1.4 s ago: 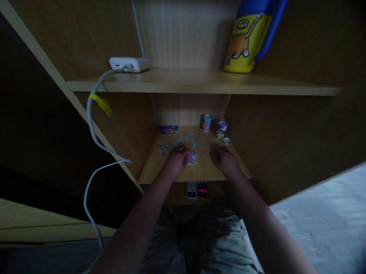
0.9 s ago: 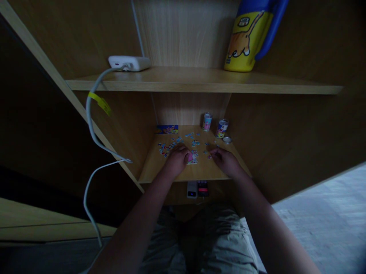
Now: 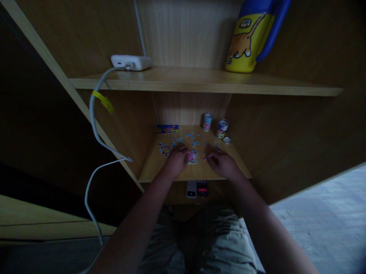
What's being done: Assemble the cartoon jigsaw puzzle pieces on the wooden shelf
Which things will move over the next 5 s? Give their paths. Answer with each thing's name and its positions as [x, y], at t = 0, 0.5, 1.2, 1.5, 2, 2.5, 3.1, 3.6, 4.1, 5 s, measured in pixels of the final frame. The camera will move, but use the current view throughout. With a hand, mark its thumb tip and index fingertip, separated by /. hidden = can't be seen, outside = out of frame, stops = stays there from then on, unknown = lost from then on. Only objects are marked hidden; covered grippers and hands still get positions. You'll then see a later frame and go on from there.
left hand: [189, 155]/[192, 158] [188, 155]/[192, 158] [189, 156]/[192, 159] [191, 157]/[192, 160] [191, 157]/[192, 160] [191, 157]/[192, 160] [191, 157]/[193, 160] [181, 152]/[182, 148] [185, 151]/[186, 146] [191, 156]/[193, 157]
right hand: [209, 159]/[208, 161] [205, 161]/[203, 161] [200, 162]/[200, 162] [201, 162]/[200, 162] [201, 162]/[201, 162] [200, 162]/[200, 162] [200, 163]/[198, 163] [206, 157]/[204, 157] [211, 154]/[215, 144] [210, 152]/[212, 153]

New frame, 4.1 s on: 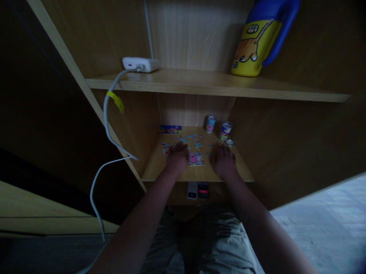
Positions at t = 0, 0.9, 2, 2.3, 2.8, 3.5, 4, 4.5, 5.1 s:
small blue jigsaw piece: [207, 153] [207, 153] [205, 157] [204, 158] stops
left hand: [188, 152]/[189, 147] [193, 157]/[196, 158] [188, 157]/[194, 156] [192, 160]/[198, 162] [195, 162]/[201, 164] stops
right hand: [214, 155]/[217, 146] [212, 154]/[214, 155] [207, 158]/[204, 158] [208, 159]/[203, 161] [205, 161]/[203, 161] [205, 162]/[202, 164] [206, 161]/[205, 161] [205, 162]/[203, 162] [205, 163]/[204, 165]

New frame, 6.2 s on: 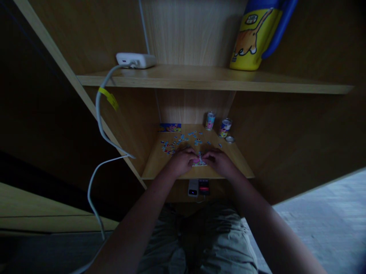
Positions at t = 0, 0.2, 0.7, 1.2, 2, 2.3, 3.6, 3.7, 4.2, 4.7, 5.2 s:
left hand: [193, 159]/[200, 162] [193, 159]/[200, 162] [193, 159]/[200, 162] [193, 160]/[200, 162] [189, 158]/[198, 158] [189, 157]/[198, 156] [189, 154]/[192, 156] stops
right hand: [203, 160]/[203, 162] [204, 159]/[203, 160] [205, 159]/[204, 159] [206, 159]/[205, 160] [212, 155]/[208, 149] [213, 153]/[216, 147] stops

